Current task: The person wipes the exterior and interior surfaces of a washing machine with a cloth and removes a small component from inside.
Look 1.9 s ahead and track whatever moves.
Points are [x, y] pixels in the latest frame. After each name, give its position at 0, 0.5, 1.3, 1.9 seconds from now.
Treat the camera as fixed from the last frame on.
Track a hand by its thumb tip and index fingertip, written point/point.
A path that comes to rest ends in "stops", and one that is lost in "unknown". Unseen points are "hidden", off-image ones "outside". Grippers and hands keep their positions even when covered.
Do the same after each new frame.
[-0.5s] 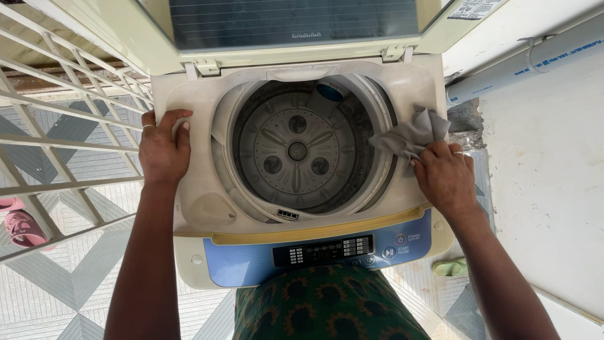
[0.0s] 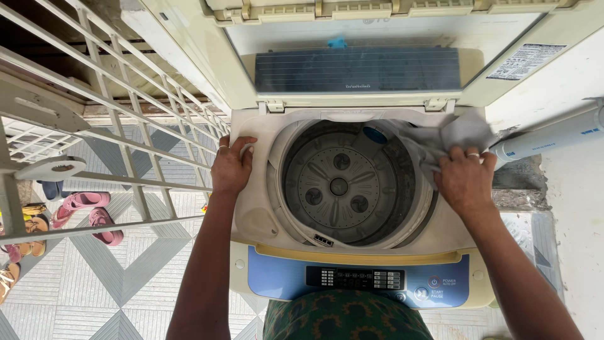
gray cloth: [447, 138] [357, 236] [377, 206] [374, 142]
white plastic detergent drawer: [352, 116] [352, 116] [340, 156] [352, 137]
left hand: [250, 150]/[252, 138] [350, 137]/[350, 136] [336, 143]/[335, 148] [347, 135]/[355, 147]
right hand: [434, 176]/[441, 165] [357, 236]/[365, 234] [380, 201]/[390, 207] [359, 169]/[361, 146]

